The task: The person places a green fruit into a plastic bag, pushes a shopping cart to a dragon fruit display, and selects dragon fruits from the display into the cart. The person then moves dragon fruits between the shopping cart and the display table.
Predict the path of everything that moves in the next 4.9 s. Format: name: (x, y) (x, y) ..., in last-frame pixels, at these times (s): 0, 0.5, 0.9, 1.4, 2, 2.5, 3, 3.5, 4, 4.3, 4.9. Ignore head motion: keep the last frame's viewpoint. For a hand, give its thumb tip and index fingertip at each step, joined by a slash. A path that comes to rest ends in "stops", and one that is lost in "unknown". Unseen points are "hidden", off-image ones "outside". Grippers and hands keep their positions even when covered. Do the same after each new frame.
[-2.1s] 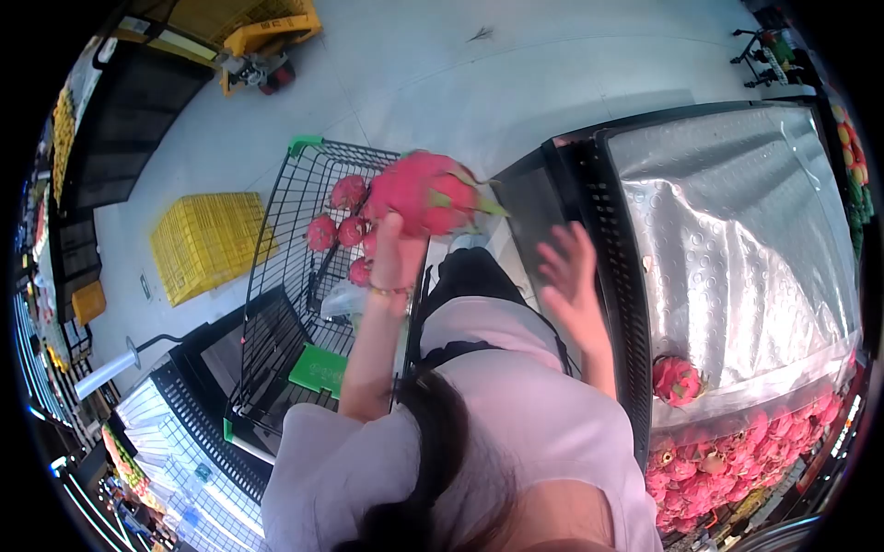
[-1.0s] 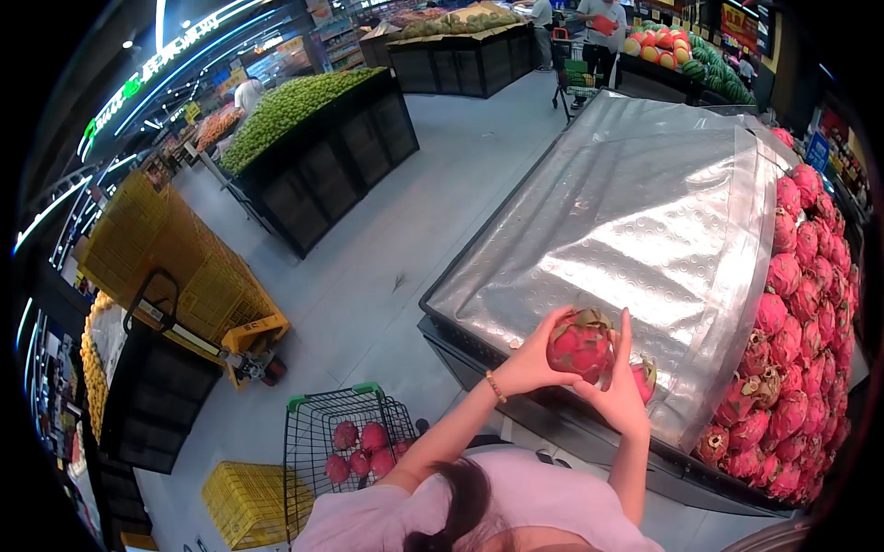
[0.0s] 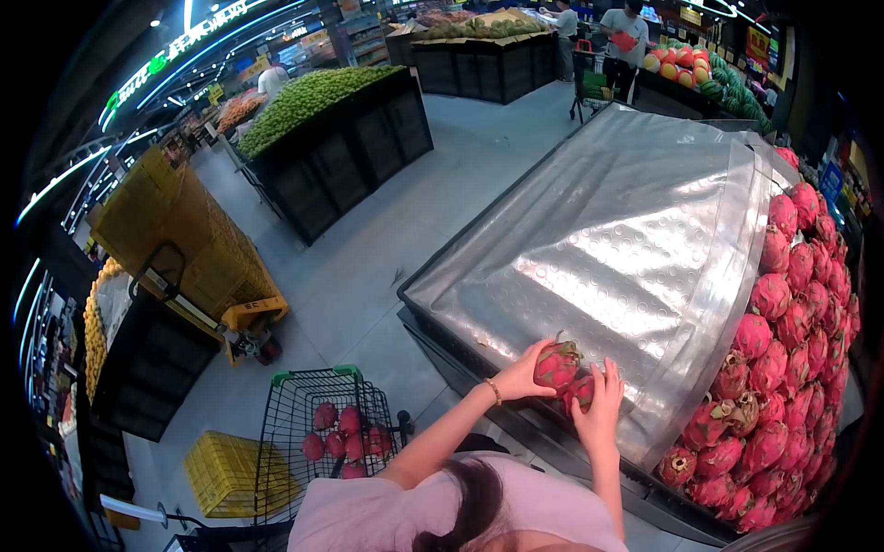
pink dragon fruit: (377, 440) (377, 440) (377, 440) (377, 440) (377, 440) (379, 443) (374, 441) (310, 377) (486, 354) (536, 350) (519, 328)
left hand: (554, 394)/(551, 340) (550, 389)/(544, 335) (548, 389)/(546, 332) (437, 349)/(446, 328) (354, 439)/(349, 436) (384, 442)/(379, 431) (377, 445)/(372, 427) (287, 375)/(293, 371) (447, 335)/(478, 334) (496, 336)/(510, 294) (527, 331)/(516, 298)
right hand: (578, 401)/(598, 363) (584, 398)/(601, 366) (558, 371)/(573, 344) (544, 374)/(557, 342) (431, 357)/(433, 329) (429, 375)/(430, 357) (435, 384)/(434, 371) (381, 398)/(382, 372) (464, 374)/(504, 343) (516, 358)/(552, 337) (605, 360)/(615, 337)

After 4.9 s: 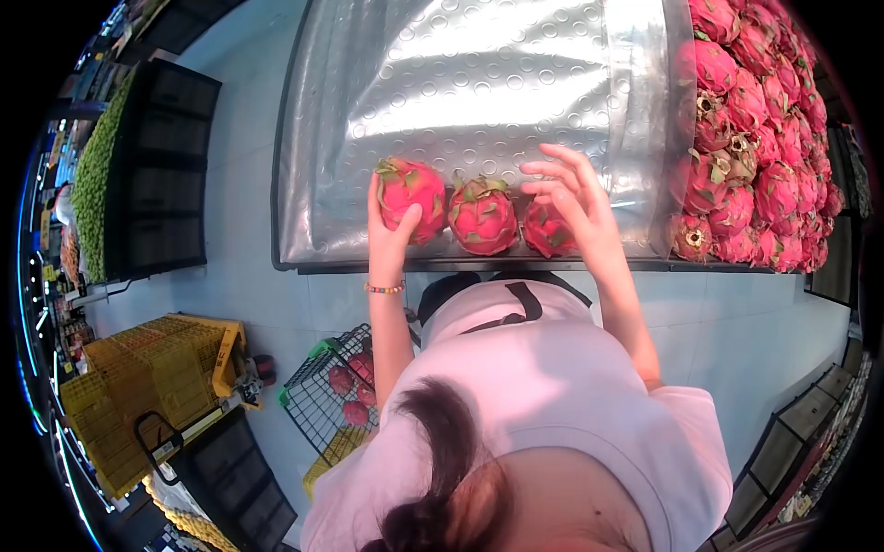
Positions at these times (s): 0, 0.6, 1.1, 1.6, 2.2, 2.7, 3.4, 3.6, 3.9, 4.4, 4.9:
pink dragon fruit: (410, 200) (418, 215) (438, 209) (413, 229) (425, 216) stops
pink dragon fruit: (362, 364) (362, 364) (362, 364) (362, 364) (362, 364) (362, 364) (365, 367) (367, 368) (352, 382) (272, 383) (284, 262)
black wire shopping cart with green trim: (336, 396) (336, 396) (336, 396) (336, 396) (358, 444) (347, 442) (318, 424) stops
left hand: (420, 207)/(377, 174) (427, 222)/(395, 193) (442, 226)/(407, 187) (280, 302)/(270, 289) (386, 376)/(396, 377) (396, 382)/(401, 376) (350, 361)/(371, 367) (353, 361)/(372, 369) (344, 385)/(350, 382) (271, 410)/(266, 371) (280, 304)/(260, 244)
right hand: (550, 194)/(543, 151) (478, 226)/(468, 182) (485, 221)/(477, 174) (350, 271)/(331, 242) (303, 325)/(281, 301) (309, 348)/(293, 332) (336, 341)/(325, 324) (339, 344)/(328, 328) (331, 345)/(319, 330) (275, 389)/(259, 346) (396, 296)/(407, 235)

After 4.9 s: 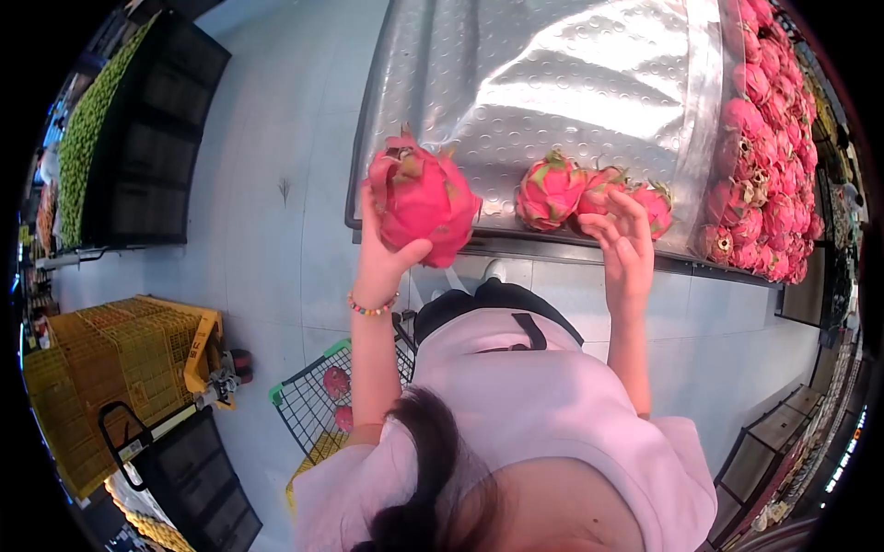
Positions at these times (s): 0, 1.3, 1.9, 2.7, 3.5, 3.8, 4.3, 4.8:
pink dragon fruit: (421, 201) (490, 184) stops
pink dragon fruit: (384, 395) (384, 395) (384, 395) (384, 395) (392, 392) (384, 399) (328, 397) (631, 224)
black wire shopping cart with green trim: (329, 400) (329, 400) (329, 400) (361, 464) (337, 446) (340, 450) (357, 408) (357, 408)
left hand: (432, 245)/(384, 176) (485, 210)/(426, 166) (361, 366)/(356, 364) (375, 395)/(385, 390) (382, 386)/(392, 410) (377, 400)/(382, 413) (351, 419)/(285, 394) (558, 273)/(510, 185)
right hand: (617, 238)/(609, 191) (625, 183)/(612, 173) (419, 299)/(409, 299) (386, 374)/(370, 379) (397, 375)/(378, 378) (399, 375)/(378, 377) (351, 399)/(315, 351) (658, 261)/(633, 195)

